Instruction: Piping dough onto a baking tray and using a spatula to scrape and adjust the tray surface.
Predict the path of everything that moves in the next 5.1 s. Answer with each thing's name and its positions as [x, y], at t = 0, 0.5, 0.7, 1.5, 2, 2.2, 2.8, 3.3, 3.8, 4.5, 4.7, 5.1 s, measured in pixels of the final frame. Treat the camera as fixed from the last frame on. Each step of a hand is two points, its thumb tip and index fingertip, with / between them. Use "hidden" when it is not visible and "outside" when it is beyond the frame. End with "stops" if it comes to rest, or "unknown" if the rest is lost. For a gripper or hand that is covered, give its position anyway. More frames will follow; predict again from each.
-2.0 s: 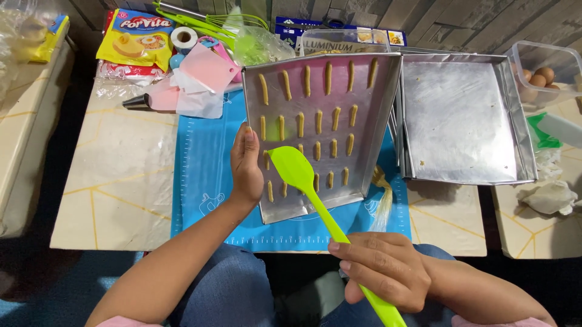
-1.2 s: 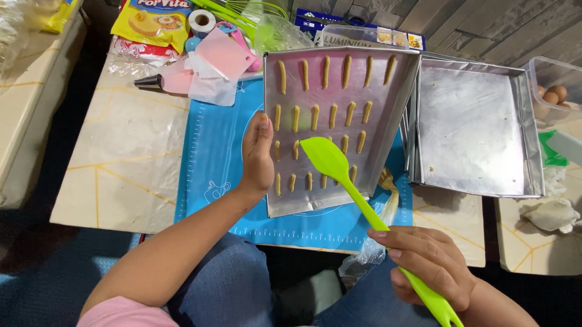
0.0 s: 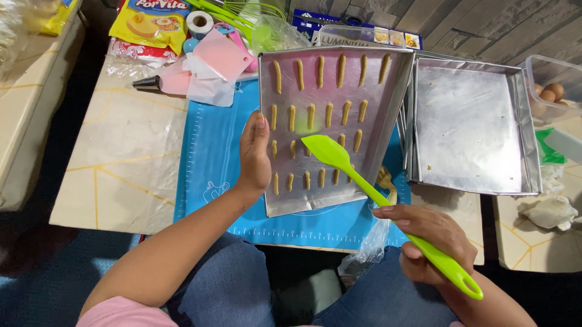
lime green silicone spatula: [384, 204] [381, 223] [373, 219] [351, 230] [337, 238] [327, 238] [372, 232] [395, 237] [386, 236] [414, 236] [414, 237] [419, 241]
left hand: [263, 120]/[270, 134] [262, 118]/[263, 140] [262, 118]/[265, 139] [263, 119]/[267, 138] [264, 121]/[276, 124] [264, 122]/[276, 129] [261, 119]/[265, 138] [261, 120]/[262, 142] [257, 125]/[260, 113] [252, 123]/[245, 115] [252, 124]/[245, 114] [249, 124]/[240, 115]
right hand: [406, 244]/[399, 222] [394, 259]/[390, 236] [387, 253]/[384, 235] [355, 277]/[358, 255] [338, 292]/[343, 268] [324, 291]/[330, 270] [381, 278]/[377, 256] [403, 273]/[400, 257] [385, 274]/[387, 256] [425, 269]/[418, 253] [424, 274]/[419, 256] [430, 274]/[422, 255]

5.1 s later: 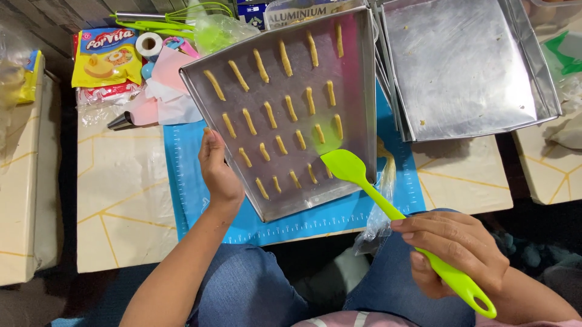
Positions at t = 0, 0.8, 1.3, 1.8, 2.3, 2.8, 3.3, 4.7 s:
metal baking tray with piped dough sticks: [288, 116] [285, 114] [283, 113] [278, 112] [275, 112] [274, 112] [276, 113] [279, 116]
lime green silicone spatula: [399, 221] [419, 212] [424, 215] [426, 230] [425, 238] [421, 236] [421, 236] [440, 227]
left hand: [212, 138]/[207, 129] [209, 136]/[202, 130] [208, 136]/[207, 127] [201, 135]/[200, 128] [201, 133]/[198, 126] [200, 133]/[200, 127] [203, 132]/[203, 126] [205, 132]/[207, 119]
right hand: [416, 254]/[405, 235] [438, 242]/[431, 227] [447, 250]/[442, 235] [461, 284]/[451, 254] [453, 279]/[446, 264] [447, 273]/[440, 260] [444, 272]/[437, 257] [479, 270]/[490, 258]

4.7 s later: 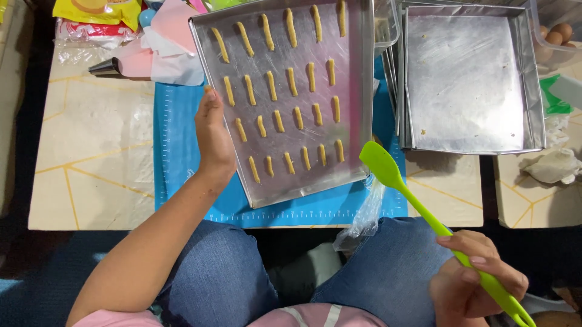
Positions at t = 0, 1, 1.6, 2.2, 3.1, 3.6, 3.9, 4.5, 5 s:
lime green silicone spatula: [439, 230] [412, 224] [402, 244] [395, 242] [380, 245] [376, 243] [377, 244] [365, 250] [360, 248]
right hand: [473, 275]/[482, 264] [438, 253]/[437, 241] [417, 289]/[425, 270] [408, 293]/[412, 272] [387, 294]/[396, 273] [380, 294]/[390, 275] [384, 297]/[391, 275] [375, 310]/[382, 284] [370, 305]/[379, 281]

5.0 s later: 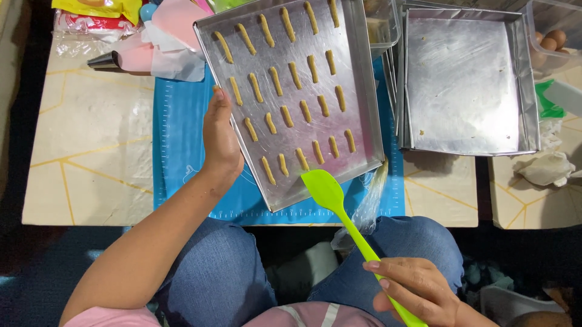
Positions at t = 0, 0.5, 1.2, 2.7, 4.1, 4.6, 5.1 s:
metal baking tray with piped dough sticks: [293, 93] [295, 94] [291, 92] [287, 90] [288, 88] [197, 47] [71, 187]
lime green silicone spatula: [362, 245] [360, 243] [355, 249] [341, 250] [350, 258] [429, 204] [493, 160]
left hand: [220, 94]/[216, 88] [224, 97]/[219, 90] [220, 94]/[216, 88] [217, 93]/[218, 83] [217, 91]/[214, 87] [86, 57]/[102, 46] outside
right hand: [371, 302]/[381, 278] [370, 301]/[379, 278] [366, 309]/[372, 286] [351, 308]/[359, 290] [387, 317]/[384, 296] unknown

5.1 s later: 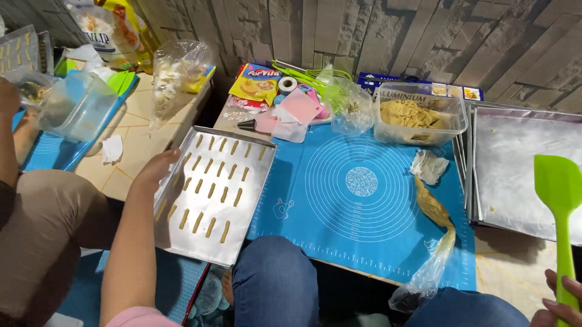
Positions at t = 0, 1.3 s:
metal baking tray with piped dough sticks: [211, 193] [225, 181]
lime green silicone spatula: [563, 241] [363, 201]
left hand: [179, 148]/[174, 149] [197, 102]/[199, 100]
right hand: [545, 303]/[541, 301] [369, 229]/[358, 228]

